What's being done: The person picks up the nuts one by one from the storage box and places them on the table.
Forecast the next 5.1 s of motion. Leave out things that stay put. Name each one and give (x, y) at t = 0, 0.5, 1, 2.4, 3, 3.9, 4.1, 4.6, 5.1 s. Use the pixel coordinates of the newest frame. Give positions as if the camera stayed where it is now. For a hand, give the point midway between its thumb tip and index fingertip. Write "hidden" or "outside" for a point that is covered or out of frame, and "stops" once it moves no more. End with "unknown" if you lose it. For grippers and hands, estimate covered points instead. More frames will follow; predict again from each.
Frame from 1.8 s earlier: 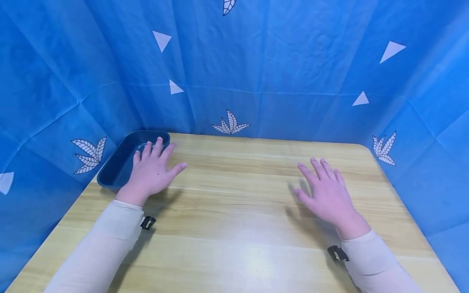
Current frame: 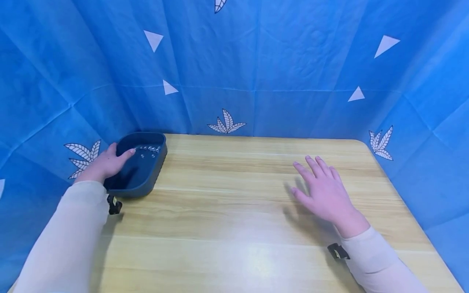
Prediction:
dark blue plastic storage box: (132, 164) (133, 164) (136, 164) (162, 170) (169, 170) (189, 175) (194, 177) (207, 180) (221, 186)
left hand: (116, 145) (112, 153) (109, 157) (139, 163) (147, 163) (167, 166) (172, 166) (184, 164) (197, 169)

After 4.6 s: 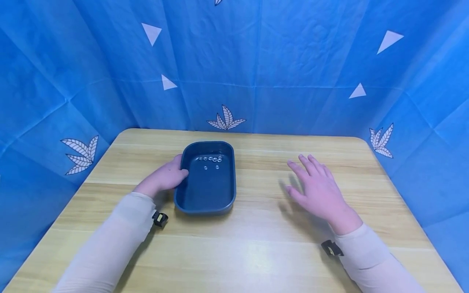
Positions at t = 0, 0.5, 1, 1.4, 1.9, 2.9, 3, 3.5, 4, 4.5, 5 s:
dark blue plastic storage box: (206, 177) (220, 183) (234, 190) (240, 196) stops
left hand: (183, 161) (196, 166) (209, 171) (213, 174) stops

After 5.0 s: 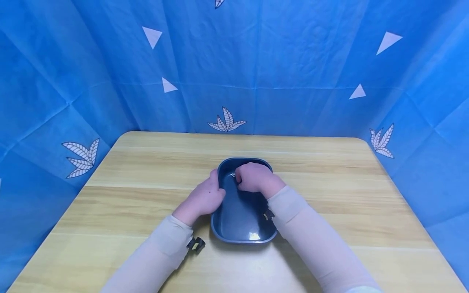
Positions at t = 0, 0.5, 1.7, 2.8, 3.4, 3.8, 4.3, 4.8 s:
small silver nut: hidden hidden hidden hidden hidden hidden (261, 165) (272, 165)
right hand: (238, 185) (240, 184) (237, 186) (235, 184) (238, 174) (243, 169) (257, 165) (270, 164)

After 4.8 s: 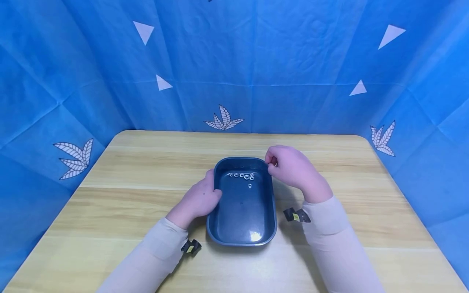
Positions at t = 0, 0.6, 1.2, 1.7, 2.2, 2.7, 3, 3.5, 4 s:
small silver nut: (269, 166) (277, 167) hidden hidden hidden hidden (277, 177) (277, 177) hidden
right hand: (268, 164) (277, 166) (277, 171) (278, 176) (278, 178) (274, 173) (274, 171) (273, 167) (266, 166)

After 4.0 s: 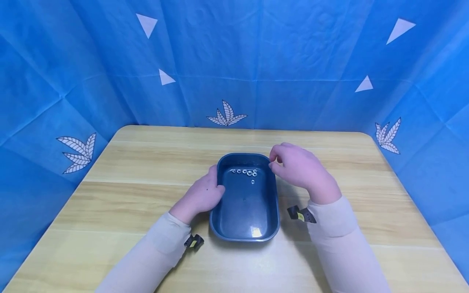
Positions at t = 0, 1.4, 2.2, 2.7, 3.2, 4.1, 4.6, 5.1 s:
right hand: (270, 163) (244, 165) (242, 176) (244, 180) (247, 180) (249, 183) (250, 185) (250, 187)

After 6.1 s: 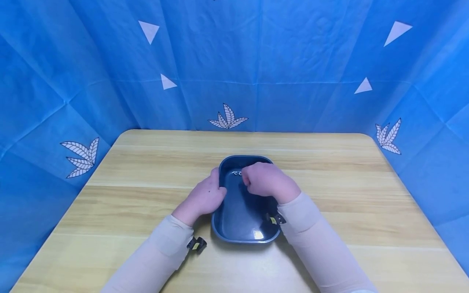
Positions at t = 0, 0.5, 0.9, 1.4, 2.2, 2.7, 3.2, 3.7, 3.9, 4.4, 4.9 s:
small silver nut: hidden hidden hidden (282, 165) (292, 163) (292, 166) (289, 169) (287, 172) stops
right hand: (248, 186) (251, 181) (260, 176) (281, 164) (293, 163) (294, 166) (290, 170) (290, 173) stops

